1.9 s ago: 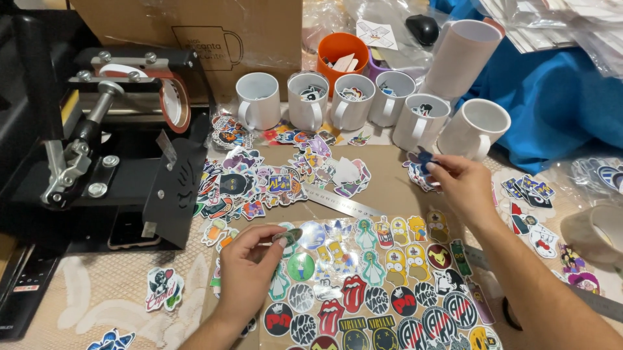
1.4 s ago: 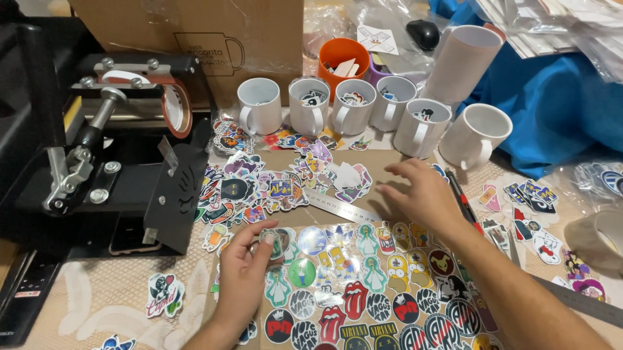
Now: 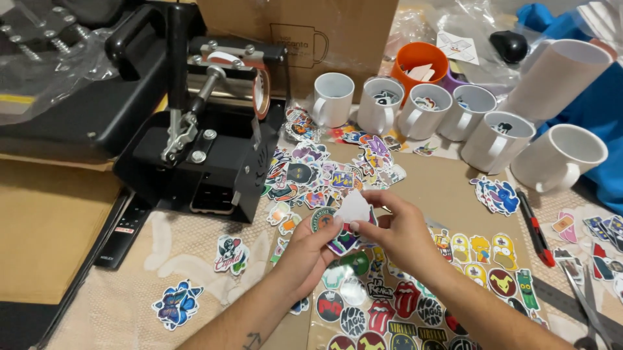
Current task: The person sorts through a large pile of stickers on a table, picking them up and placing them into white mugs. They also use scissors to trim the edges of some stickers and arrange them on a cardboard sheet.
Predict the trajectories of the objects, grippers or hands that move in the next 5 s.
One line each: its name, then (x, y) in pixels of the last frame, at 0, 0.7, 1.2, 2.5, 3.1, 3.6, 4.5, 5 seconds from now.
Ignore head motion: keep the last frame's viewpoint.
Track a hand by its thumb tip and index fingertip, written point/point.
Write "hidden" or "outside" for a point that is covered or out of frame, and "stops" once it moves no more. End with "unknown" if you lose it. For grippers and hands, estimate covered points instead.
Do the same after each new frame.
bunch of assorted stickers: (349, 226) (339, 228) (344, 239) (313, 224) (316, 223) (322, 213) (291, 201) (288, 202)
round Sagittarius sticker: (323, 221) (320, 216) (325, 225) (298, 207) (301, 205) (306, 197) (276, 184) (271, 184)
light green sticker: hidden (356, 213) (355, 226) (571, 250) (565, 247) stops
black-handled scissors: (587, 311) (587, 311) (587, 311) (587, 311) (589, 310) outside outside outside
orange and purple cartoon sticker: hidden hidden hidden (323, 214) (328, 212) (334, 203) (303, 187) (298, 188)
left hand: (340, 218)/(343, 211) (327, 212)/(331, 214) (348, 229)/(343, 221) (319, 206)/(314, 205) (323, 206)/(319, 198) (326, 198)/(323, 200) (298, 183)/(299, 170) (291, 187)/(292, 174)
right hand: (351, 226)/(356, 199) (372, 220)/(368, 224) (362, 237)/(365, 210) (568, 239)/(566, 234) (561, 333)/(603, 308) outside (608, 258)/(605, 235) (615, 259)/(618, 251)

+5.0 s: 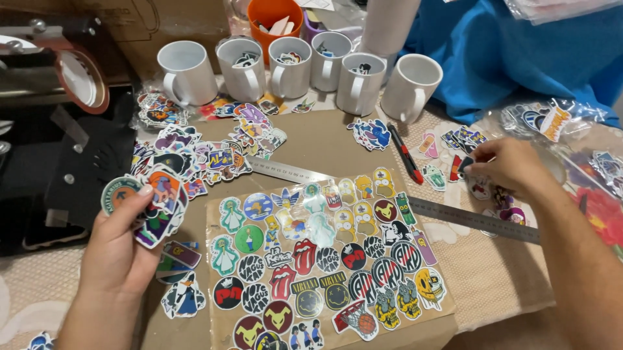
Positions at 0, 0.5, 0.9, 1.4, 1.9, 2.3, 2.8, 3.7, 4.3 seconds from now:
bunch of assorted stickers: (161, 208) (178, 213) (183, 215) (145, 203) (155, 203) (215, 217) (233, 221) (194, 192) (241, 240)
round Sagittarius sticker: (123, 195) (143, 199) (149, 201) (101, 192) (115, 192) (184, 201) (202, 203) (158, 182) (227, 212)
person portrait sticker: (467, 165) (328, 149) (323, 146) (320, 138) stops
orange and purple cartoon sticker: (164, 191) (186, 196) (190, 199) (149, 186) (161, 187) (225, 199) (253, 194) (254, 263) (264, 237)
left hand: (151, 191)/(152, 176) (174, 193)/(171, 193) (181, 194)/(176, 194) (138, 178)/(134, 183) (149, 179)/(145, 182) (214, 193)/(214, 196) (234, 198)/(233, 202) (184, 179)/(181, 161) (256, 217)/(258, 217)
right hand: (469, 169)/(471, 162) (335, 158)/(334, 135) (331, 152)/(322, 130) (329, 145)/(314, 131) (327, 139)/(314, 125) (244, 202)/(235, 183) (249, 205)/(250, 191) (261, 254)/(257, 254) (270, 241)/(280, 226)

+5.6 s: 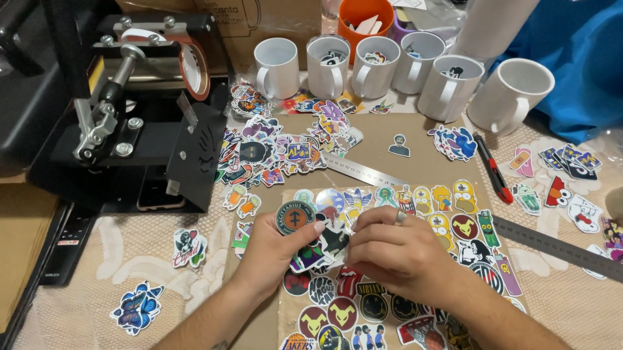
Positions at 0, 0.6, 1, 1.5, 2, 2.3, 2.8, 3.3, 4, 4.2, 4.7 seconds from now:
bunch of assorted stickers: (317, 245) (311, 232) (312, 230) (308, 233) (296, 236) (276, 239) hidden hidden (271, 281) (289, 282) (295, 276)
round Sagittarius sticker: (295, 218) (286, 209) (284, 208) (282, 207) (271, 208) (250, 215) hidden hidden (242, 252) (262, 249) (268, 250)
orange and purple cartoon sticker: hidden (349, 242) (397, 151) (393, 145) (490, 135) outside outside (553, 234) (417, 199) (424, 193) (422, 187)
black witch hat sticker: (334, 240) (327, 228) (325, 226) (322, 226) (311, 227) (290, 233) hidden hidden (286, 271) (307, 272) (319, 259)
left hand: (323, 225)/(322, 225) (314, 214)/(318, 205) (309, 214)/(312, 210) (306, 214)/(309, 210) (296, 214)/(296, 213) (275, 220)/(276, 222) unknown
right hand: (349, 266)/(351, 261) (352, 233)/(350, 217) (402, 150)/(402, 139) (398, 138)/(400, 135) (514, 123)/(514, 117) outside outside (551, 217)/(536, 214) (411, 188)/(422, 190) (404, 202)/(410, 197) (326, 269)/(327, 246)

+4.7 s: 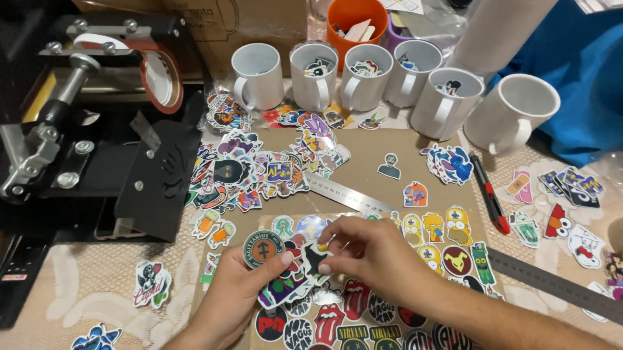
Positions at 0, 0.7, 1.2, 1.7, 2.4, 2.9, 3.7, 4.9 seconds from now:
bunch of assorted stickers: (290, 277) (259, 263) (252, 257) (250, 253) (289, 252) (303, 265) (245, 201) (241, 222)
round Sagittarius sticker: (263, 250) (230, 238) (220, 237) (220, 235) (264, 229) (279, 237) (209, 187) (206, 198)
black witch hat sticker: (315, 261) (583, 212) outside (554, 189) (540, 188) stops
Minnie Mouse sticker: hidden (262, 243) (253, 241) (251, 239) (294, 230) (311, 235) (313, 173) (279, 294)
left hand: (292, 255)/(296, 254) (259, 245)/(254, 253) (249, 241)/(240, 247) (249, 238)/(241, 244) (287, 231)/(294, 230) (303, 238)/(310, 237) (252, 185)/(250, 182) (242, 201)/(247, 194)
right hand: (322, 270)/(324, 247) (594, 219)/(597, 211) outside (570, 196)/(575, 191) (408, 237)/(407, 219) (312, 241)/(307, 222) (319, 179)/(315, 167) (270, 260)/(273, 228)

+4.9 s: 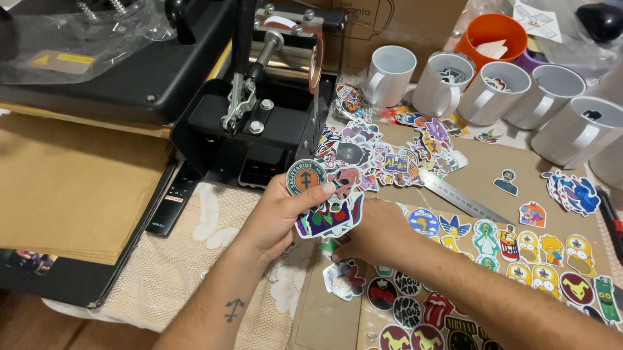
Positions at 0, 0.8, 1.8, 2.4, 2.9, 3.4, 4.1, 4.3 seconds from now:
bunch of assorted stickers: (331, 206) (339, 208) (335, 205) (327, 208) (315, 220) (333, 230) (402, 302) (374, 284)
round Sagittarius sticker: (306, 178) (317, 184) (297, 183) (293, 190) (296, 198) (323, 208) (414, 234) (606, 216)
purple lighter sticker: hidden (397, 193) (345, 195) (337, 198) (326, 210) (340, 225) (419, 303) (390, 284)
green lighter sticker: (329, 247) (376, 193) hidden hidden hidden hidden hidden hidden
round dark yin-yang sticker: hidden (334, 248) (336, 249) (390, 228) outside outside outside outside
left hand: (337, 187)/(340, 183) (351, 188)/(348, 189) (350, 189)/(340, 178) (344, 190)/(330, 182) (331, 201)/(328, 184) (326, 242)/(338, 217) (422, 293)/(418, 266) (393, 276)/(390, 283)
right hand: (334, 249)/(341, 221) (371, 212)/(374, 188) (347, 249)/(334, 236) (389, 235)/(386, 207) outside outside (429, 233)/(430, 227) outside

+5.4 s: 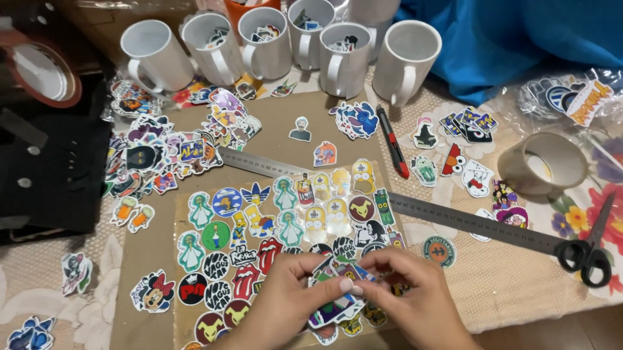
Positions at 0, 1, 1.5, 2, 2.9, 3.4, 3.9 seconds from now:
bunch of assorted stickers: (337, 295) (317, 291) (319, 291) (307, 286) (226, 282) (231, 274) hidden
purple lighter sticker: (354, 275) (338, 272) (350, 278) (367, 264) (479, 182) (485, 245) (448, 237)
left hand: (352, 282)/(351, 288) (330, 280)/(327, 285) (333, 281)/(331, 286) (316, 274)/(315, 277) (232, 277)/(230, 269) (237, 271)/(233, 268) unknown
right hand: (355, 286)/(360, 270) (349, 276)/(341, 260) (362, 285)/(339, 259) (369, 269)/(363, 259) (481, 176)/(476, 176) (477, 237)/(474, 228) (448, 234)/(457, 223)

